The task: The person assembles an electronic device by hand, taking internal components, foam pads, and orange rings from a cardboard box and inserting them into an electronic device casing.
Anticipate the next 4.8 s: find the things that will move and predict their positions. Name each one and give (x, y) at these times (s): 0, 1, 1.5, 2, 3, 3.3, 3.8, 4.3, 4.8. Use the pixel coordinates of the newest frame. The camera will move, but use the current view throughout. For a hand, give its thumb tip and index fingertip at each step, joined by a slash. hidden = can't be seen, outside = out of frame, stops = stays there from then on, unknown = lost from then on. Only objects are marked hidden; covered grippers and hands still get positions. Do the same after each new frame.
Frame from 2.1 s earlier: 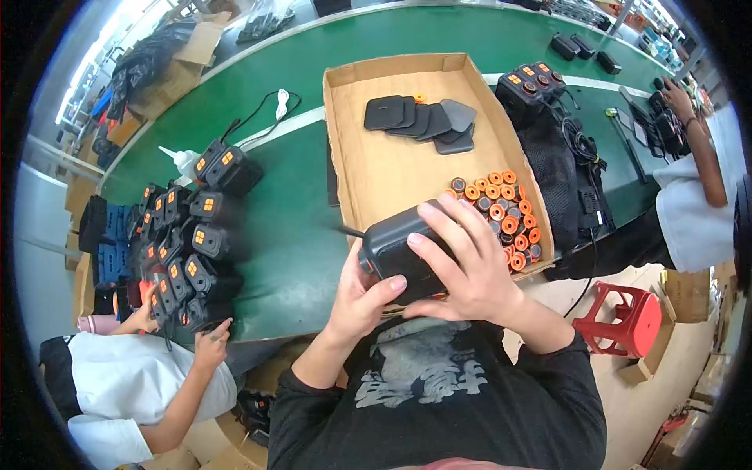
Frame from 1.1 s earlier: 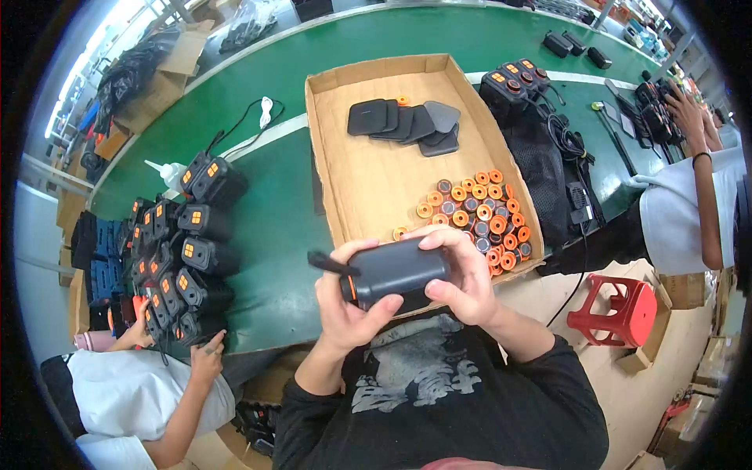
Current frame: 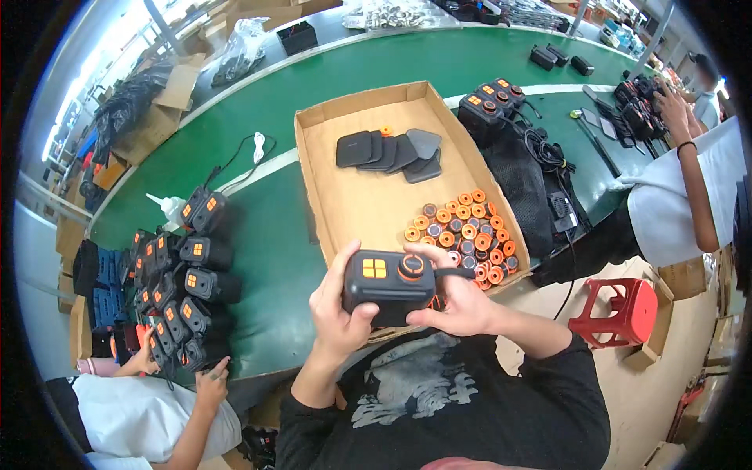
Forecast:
black speaker with orange buttons: (391, 286) (321, 66) (385, 70) (443, 61) stops
black speaker with orange buttons: (211, 214) (211, 214) (224, 210) (224, 209) (374, 219) (375, 219) (371, 223) stops
orange and black round knob: hidden hidden hidden hidden hidden (462, 251) (465, 232) (396, 213) (381, 214)
left hand: (380, 301)/(351, 242) (301, 316)/(265, 279) (237, 234)/(218, 206) (227, 223)/(207, 195) (350, 229)/(366, 216) (359, 229)/(367, 220) (349, 222)/(381, 196) (381, 242)/(359, 198) (357, 223)/(351, 197)
right hand: (408, 323)/(411, 246) (340, 56)/(351, 46) (395, 57)/(408, 38) (410, 228)/(394, 214) (460, 232)/(444, 210) (471, 256)/(451, 240) (464, 245)/(447, 220) (399, 226)/(396, 199) (394, 222)/(369, 206)

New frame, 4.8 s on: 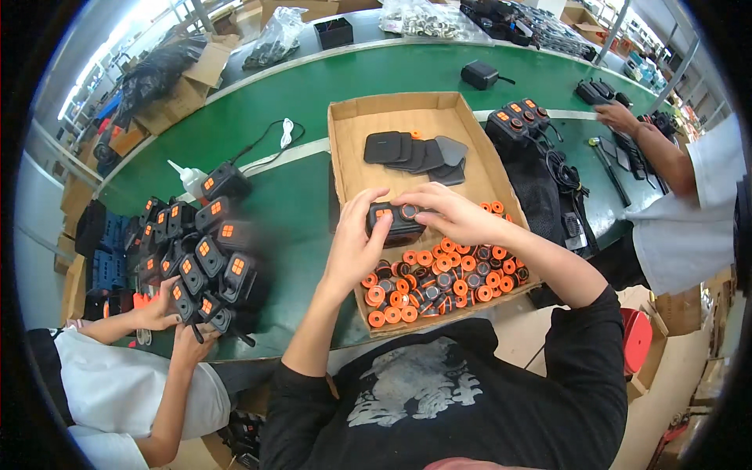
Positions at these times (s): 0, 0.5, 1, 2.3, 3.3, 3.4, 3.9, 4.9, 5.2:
black speaker with orange buttons: (396, 222) (404, 219) (403, 217) (397, 214) (384, 213) (375, 205) (410, 224) (402, 235) (401, 237)
orange and black round knob: (408, 211) (410, 213) (413, 207) (412, 214) (404, 182) (377, 160) (413, 188) (419, 198) (421, 201)
black square mesh grille: (451, 150) (451, 150) (451, 150) (451, 150) (460, 153) (475, 140) (420, 227) (422, 247) (423, 251)
left hand: (385, 216)/(382, 191) (400, 205)/(401, 187) (391, 202)/(395, 188) (407, 209)/(405, 189) (383, 221)/(371, 191) (348, 196)/(373, 186) (388, 235)/(399, 207) (397, 260)/(405, 213) (401, 266)/(405, 213)
right hand: (419, 221)/(397, 202) (421, 222)/(397, 204) (410, 227)/(406, 199) (408, 229)/(417, 207) (473, 160)/(471, 151) (492, 136)/(486, 123) (440, 240)/(440, 191) (421, 281)/(411, 241) (424, 286)/(412, 247)

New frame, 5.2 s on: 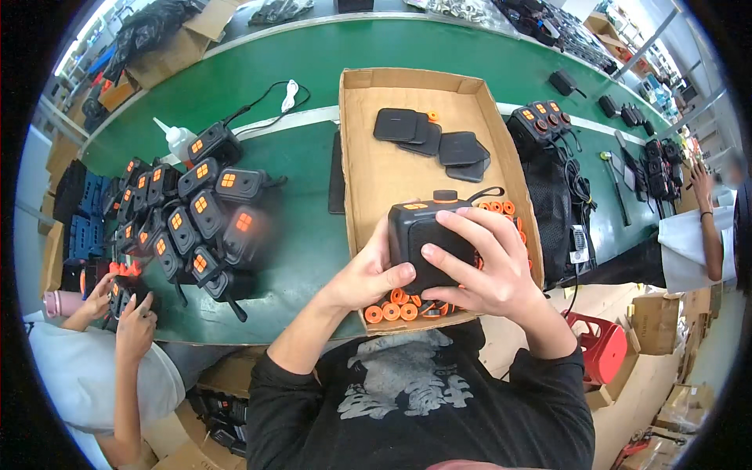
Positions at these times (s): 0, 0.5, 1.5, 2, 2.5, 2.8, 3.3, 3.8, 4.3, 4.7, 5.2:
black speaker with orange buttons: (431, 243) (432, 242) (435, 227) (437, 236) (455, 246) (473, 253) (481, 270) (462, 289) (474, 289) (466, 274) (459, 239)
orange and black round knob: (444, 196) (445, 195) (417, 174) (392, 183) (417, 202) (421, 217) (393, 259) (379, 270) (367, 281) (376, 249) (450, 182)
black square mesh grille: (437, 250) (439, 249) (432, 233) (430, 246) (455, 257) (472, 268) (459, 288) (453, 299) (445, 311) (449, 292) (455, 249)
left hand: (415, 267)/(419, 204) (426, 289)/(424, 208) (402, 257)/(399, 200) (408, 294)/(386, 214) (415, 269)/(401, 207) (418, 278)/(412, 216) (421, 286)/(406, 234) (404, 289)/(408, 248) (417, 312)/(382, 238) (430, 311)/(382, 214) (439, 287)/(399, 199)
right hand: (434, 289)/(431, 248) (438, 289)/(432, 250) (426, 274)/(467, 203) (424, 290)/(454, 200) (448, 295)/(469, 207) (460, 302)/(483, 211) (425, 298)/(465, 244) (423, 300)/(418, 284) (461, 305)/(447, 230) (465, 284)/(459, 225) (457, 272)/(457, 226)

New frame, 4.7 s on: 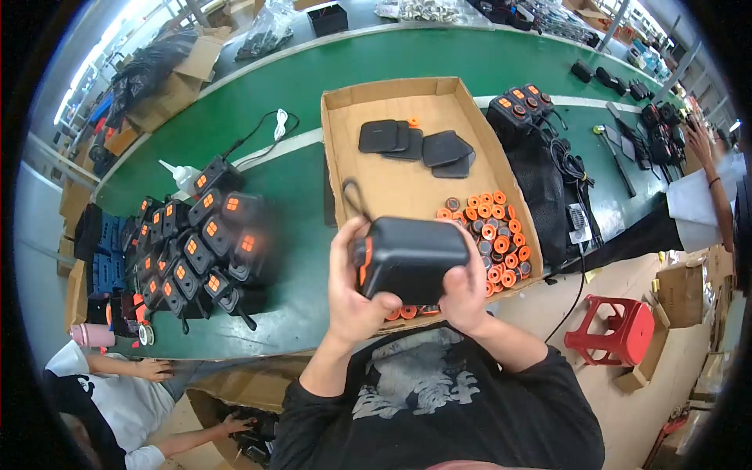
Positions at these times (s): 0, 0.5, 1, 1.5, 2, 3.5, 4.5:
black speaker with orange buttons: (412, 258) (416, 229) (412, 242) (414, 65) (429, 67) (458, 70) (458, 70)
black speaker with orange buttons: (250, 253) (250, 253) (250, 253) (250, 253) (250, 253) (410, 259) (404, 214)
orange and black round knob: (358, 251) (423, 181) (438, 199) hidden hidden hidden hidden
black square mesh grille: (415, 281) (426, 239) (423, 246) (418, 66) hidden hidden hidden
left hand: (408, 302)/(364, 220) (425, 281)/(378, 204) (410, 282)/(387, 217) (331, 289)/(323, 274) (286, 304)/(271, 289) (383, 283)/(351, 215) (408, 237)/(394, 188)
right hand: (445, 274)/(440, 220) (441, 265)/(440, 222) (442, 277)/(430, 244) (432, 54)/(434, 57) (441, 62)/(455, 62) (440, 287)/(401, 222) (424, 202)/(426, 197)

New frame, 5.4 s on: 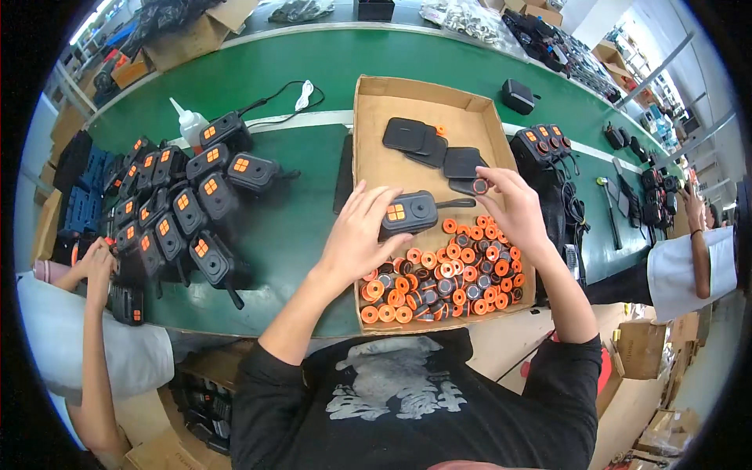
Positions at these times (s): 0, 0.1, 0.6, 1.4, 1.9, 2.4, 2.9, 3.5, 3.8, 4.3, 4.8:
black speaker with orange buttons: (408, 215) (406, 216) (410, 220) (410, 220) (411, 219) (411, 217) (414, 217) (396, 218) (405, 218) (411, 229) (423, 237)
orange and black round knob: (479, 186) (471, 187) (426, 210) (427, 214) (427, 213) (429, 210) (433, 208) (406, 176) (408, 179) (421, 188) (432, 196)
black square mesh grille: (462, 162) (462, 162) (462, 162) (462, 162) (462, 162) (463, 164) (494, 137) (470, 229) (450, 212) (422, 243) (430, 243)
left hand: (405, 239)/(397, 191) (405, 240)/(398, 193) (406, 242)/(402, 193) (407, 245)/(404, 194) (402, 244)/(391, 186) (406, 243)/(388, 192) (406, 246)/(392, 196) (378, 206)/(394, 197) (398, 219)/(400, 196) (379, 208)/(403, 199) (396, 216)/(421, 206)
right hand: (481, 203)/(477, 179) (475, 204)/(470, 176) (434, 224)/(424, 200) (432, 225)/(424, 207) (469, 183)/(457, 161) (464, 184)/(458, 153) (515, 133)/(510, 114) (496, 252)/(494, 190) (471, 247)/(461, 207) (453, 274)/(422, 239) (433, 286)/(429, 231)

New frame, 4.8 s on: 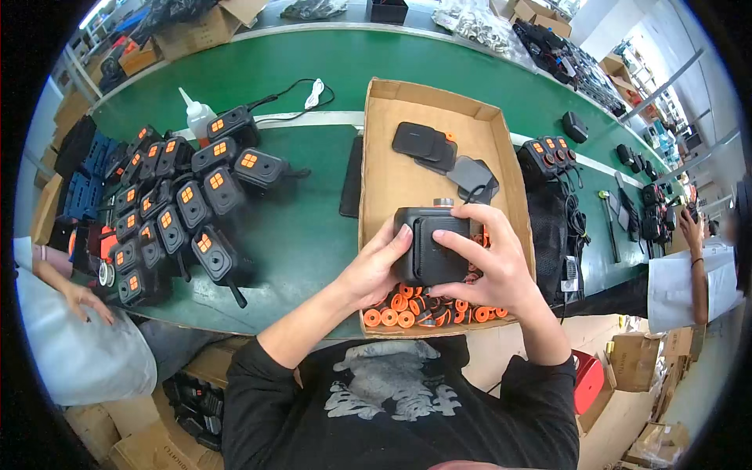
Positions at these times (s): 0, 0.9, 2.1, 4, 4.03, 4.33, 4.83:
black speaker with orange buttons: (431, 244) (438, 248) (458, 252) (440, 259) (440, 259) (447, 249) (452, 269)
orange and black round knob: (443, 203) (447, 205) (418, 224) (407, 228) (410, 228) (457, 209) (478, 238)
black square mesh grille: (438, 250) (447, 254) (461, 262) (440, 273) (439, 274) (453, 263) (456, 283)
left hand: (406, 222)/(430, 212) (435, 280)/(427, 214) (425, 275)/(429, 225) (421, 278)/(412, 219) (420, 276)/(411, 217) (442, 295)/(431, 232) (438, 313)/(442, 240)
right hand: (438, 293)/(439, 239) (440, 293)/(438, 248) (471, 283)/(503, 217) (467, 275)/(474, 229) (464, 277)/(468, 230) (462, 285)/(462, 243) (477, 276)/(472, 250)

